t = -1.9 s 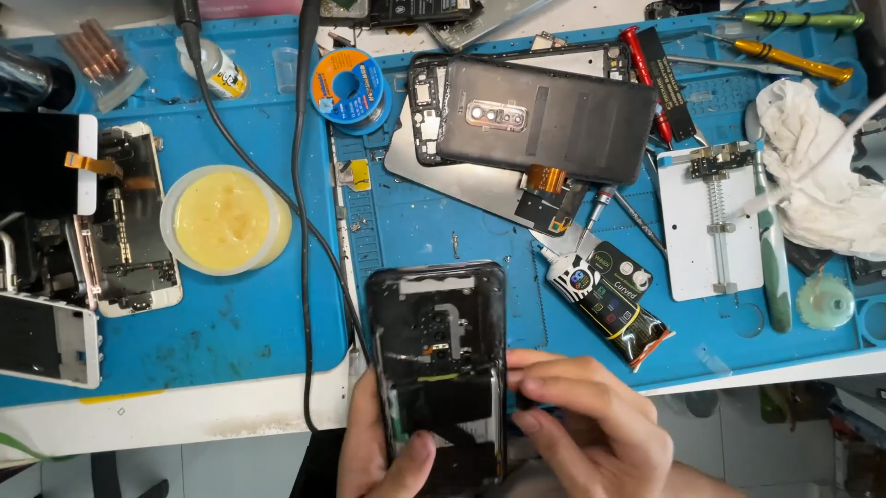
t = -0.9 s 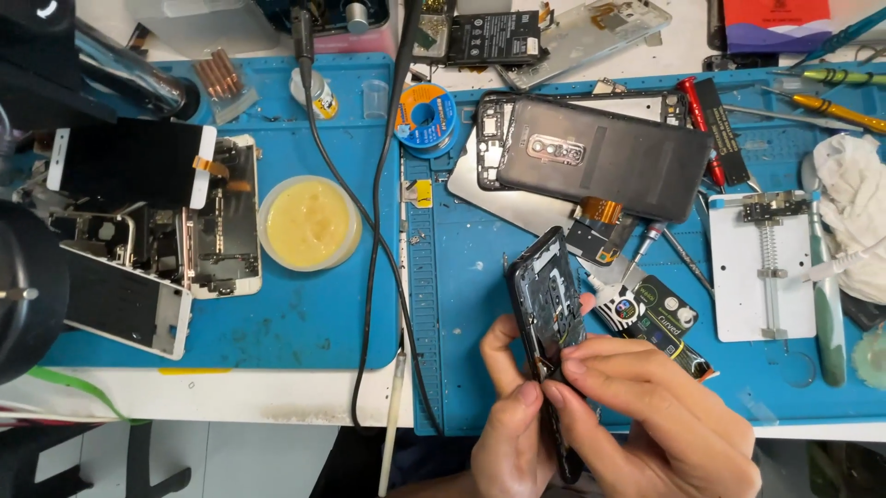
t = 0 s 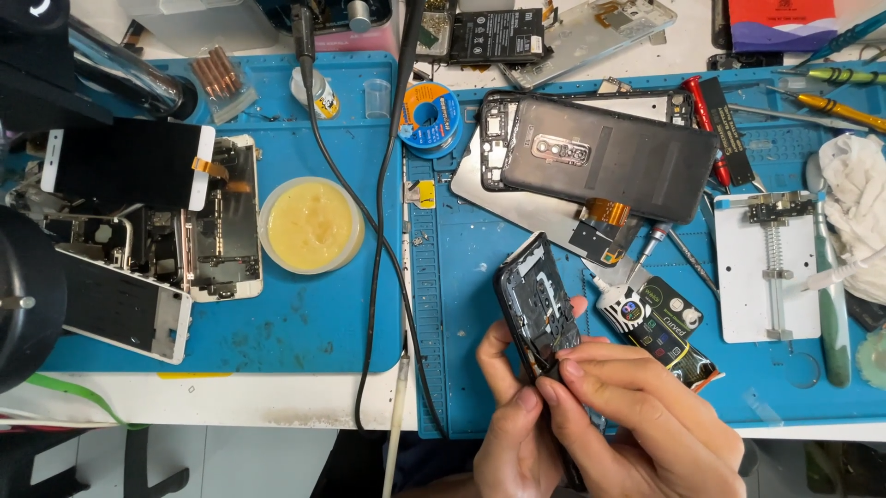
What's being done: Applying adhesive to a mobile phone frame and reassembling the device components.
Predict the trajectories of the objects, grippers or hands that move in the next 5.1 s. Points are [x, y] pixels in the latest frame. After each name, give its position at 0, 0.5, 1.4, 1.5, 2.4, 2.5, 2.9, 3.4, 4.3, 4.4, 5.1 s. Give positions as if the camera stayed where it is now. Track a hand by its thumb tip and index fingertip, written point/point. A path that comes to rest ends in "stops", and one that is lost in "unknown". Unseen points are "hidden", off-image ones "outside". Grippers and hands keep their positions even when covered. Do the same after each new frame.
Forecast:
black phone with exposed internals: [541, 336] [546, 342] [574, 371] [576, 371] [594, 385] [593, 385] [539, 395] [448, 395] [496, 388] [500, 387] [514, 390]
small thin black phone part: hidden hidden hidden hidden [610, 368] [610, 367] [600, 346] [536, 343] [541, 344] [541, 344] hidden
black and white striped glue tube: [655, 332] [655, 332] [655, 332] [655, 332] [655, 332] [655, 332] [655, 332] [655, 332] [653, 333] [653, 338] [664, 354]
left hand: [530, 397]/[528, 320] [531, 397]/[528, 324] [566, 430]/[556, 367] [566, 429]/[559, 362] [564, 422]/[574, 347] [563, 420]/[570, 346] [516, 435]/[527, 369] [432, 431]/[427, 363] [479, 399]/[479, 342] [481, 395]/[486, 342] [491, 395]/[518, 338]
right hand: [541, 372]/[566, 377] [548, 375]/[573, 376] [582, 385]/[582, 363] [584, 382]/[586, 365] [621, 369]/[622, 372] [624, 370]/[624, 369] [625, 356]/[618, 353] [556, 364]/[557, 339] [624, 367]/[661, 304] [635, 357]/[662, 309] [679, 359]/[689, 303]

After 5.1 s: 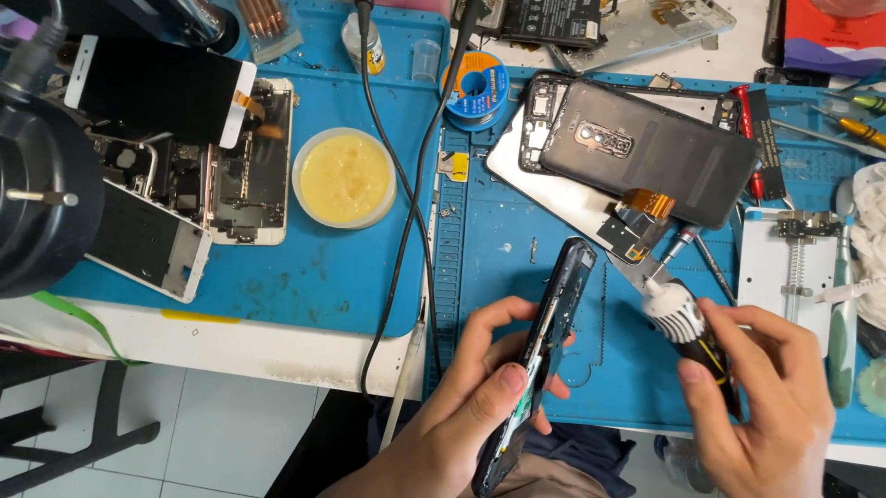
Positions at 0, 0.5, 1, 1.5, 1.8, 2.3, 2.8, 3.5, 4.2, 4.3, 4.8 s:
black phone with exposed internals: [539, 367] [542, 368] [562, 379] [569, 366] [571, 367] stops
black and white striped glue tube: [699, 346] [784, 364] [807, 372] [727, 335] [724, 337] [730, 335] [741, 340] [742, 343] stops
left hand: [520, 367]/[543, 318] [516, 365]/[548, 319] [527, 366]/[576, 336] [552, 371]/[578, 329] [554, 374]/[578, 329] [559, 378]/[580, 329] stops
right hand: [695, 360]/[712, 307] [778, 416]/[832, 328] [863, 374]/[827, 316] [788, 372]/[777, 285] [780, 376]/[768, 286] [774, 375]/[764, 288] [770, 384]/[767, 302] [762, 379]/[765, 305] [771, 385]/[774, 308] [772, 385]/[776, 308] [775, 384]/[781, 306]

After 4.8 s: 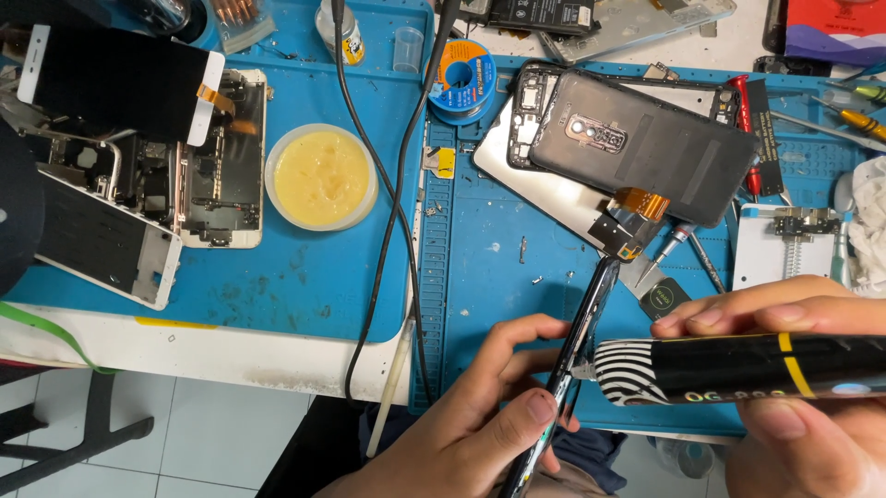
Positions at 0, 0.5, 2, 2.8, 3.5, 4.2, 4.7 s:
black and white striped glue tube: [739, 368] [742, 364] [754, 344] [770, 349] [753, 341] [748, 336] [751, 331]
right hand: [770, 398]/[777, 313] [776, 398]/[780, 311] [798, 386]/[801, 290] [842, 383]/[846, 290] [792, 380]/[799, 289] [783, 375]/[787, 286] [788, 370]/[792, 282]

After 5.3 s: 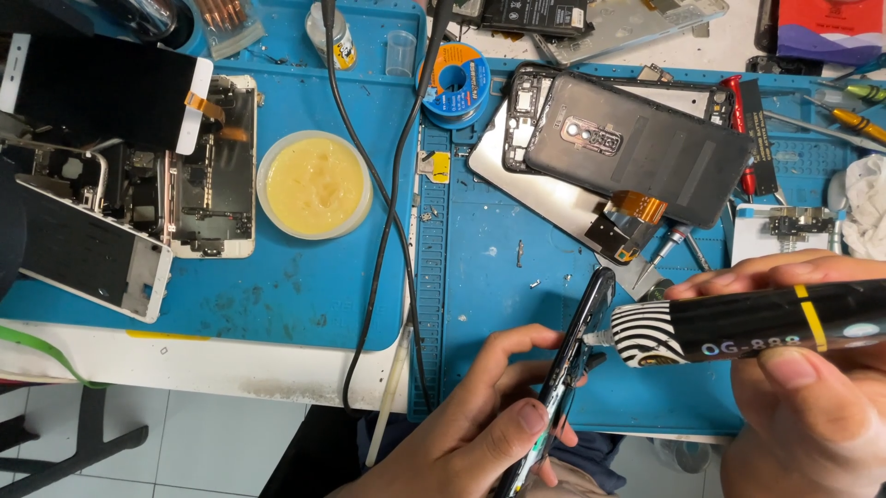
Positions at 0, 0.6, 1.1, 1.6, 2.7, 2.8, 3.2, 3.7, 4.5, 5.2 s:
black phone with exposed internals: [561, 382] [562, 383] [561, 383] [558, 383] [471, 378] [467, 380] [466, 376] [467, 381] [472, 361] [481, 362]
black and white striped glue tube: [748, 325] [755, 318] [754, 315] [753, 315] [807, 409] [767, 412] [695, 404] [692, 382] [698, 366] [674, 379]
small black glue cap: [594, 361] [594, 361] [594, 361] [594, 361] [594, 361] [594, 361] [594, 361] [594, 361] [647, 379] [707, 414]
left hand: [539, 405]/[561, 345] [539, 407]/[562, 346] [541, 407]/[562, 347] [537, 403]/[560, 345] [441, 371]/[471, 317] [436, 371]/[461, 312] [461, 411]/[449, 318] [465, 418]/[447, 327] [475, 399]/[418, 324] [481, 404]/[423, 352]
right hand: [782, 357]/[790, 275] [790, 349]/[799, 271] [788, 347]/[800, 271] [778, 348]/[789, 272] [831, 457]/[825, 379] [779, 459]/[787, 396] [680, 429]/[705, 366] [667, 405]/[715, 337] [657, 398]/[664, 375] [682, 391]/[685, 377]

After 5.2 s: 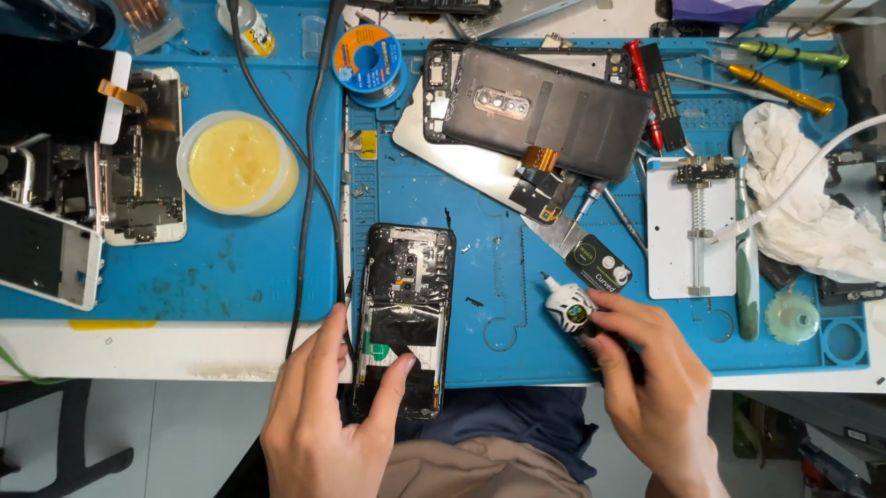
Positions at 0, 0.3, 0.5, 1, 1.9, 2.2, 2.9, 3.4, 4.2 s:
black and white striped glue tube: [588, 324] [604, 376] [567, 392] [558, 412] [572, 419] [569, 418] [526, 396] [518, 358] [647, 309]
small black glue cap: [624, 355] [649, 367] [604, 379] [650, 380] [647, 397] [646, 396] [606, 381] [576, 342] [734, 359]
left hand: [405, 359]/[342, 311] [515, 404]/[483, 318] [567, 389]/[574, 326] [603, 422]/[586, 357] [610, 438]/[590, 365] [606, 435]/[587, 364] [599, 409]/[574, 344] [589, 359]/[559, 312] [443, 444]/[449, 411]
right hand: [597, 334]/[597, 320] [634, 372]/[646, 351] [601, 391]/[606, 370] [651, 392]/[664, 367] [660, 408]/[654, 385] [656, 406]/[650, 385] [616, 398]/[604, 383] [587, 338]/[602, 353] [747, 359]/[716, 360]

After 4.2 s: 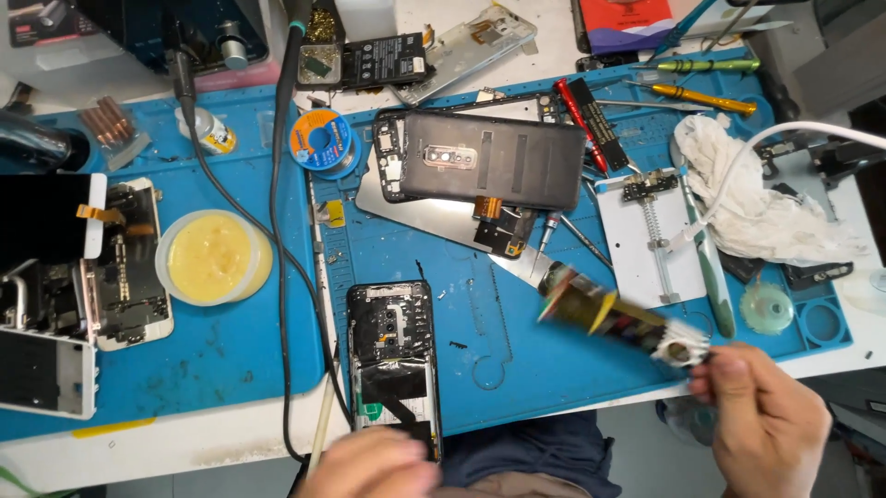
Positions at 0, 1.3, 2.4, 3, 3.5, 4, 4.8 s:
black and white striped glue tube: [620, 321] [609, 286] stops
small black glue cap: [712, 357] [631, 365] stops
thin off-white stick: [323, 422] [345, 435] [307, 462] [306, 467] hidden hidden [295, 196]
left hand: [438, 491]/[439, 456] outside/[374, 473] [344, 477]/outside [298, 486]/[302, 459] [324, 271]/[326, 248] [343, 231]/[337, 221] [337, 225]/[298, 274]
right hand: [723, 356]/[696, 361] [462, 467]/[477, 451] outside/[279, 481] [449, 357]/[441, 361] [621, 389]/[610, 380] [653, 393]/[660, 380] outside

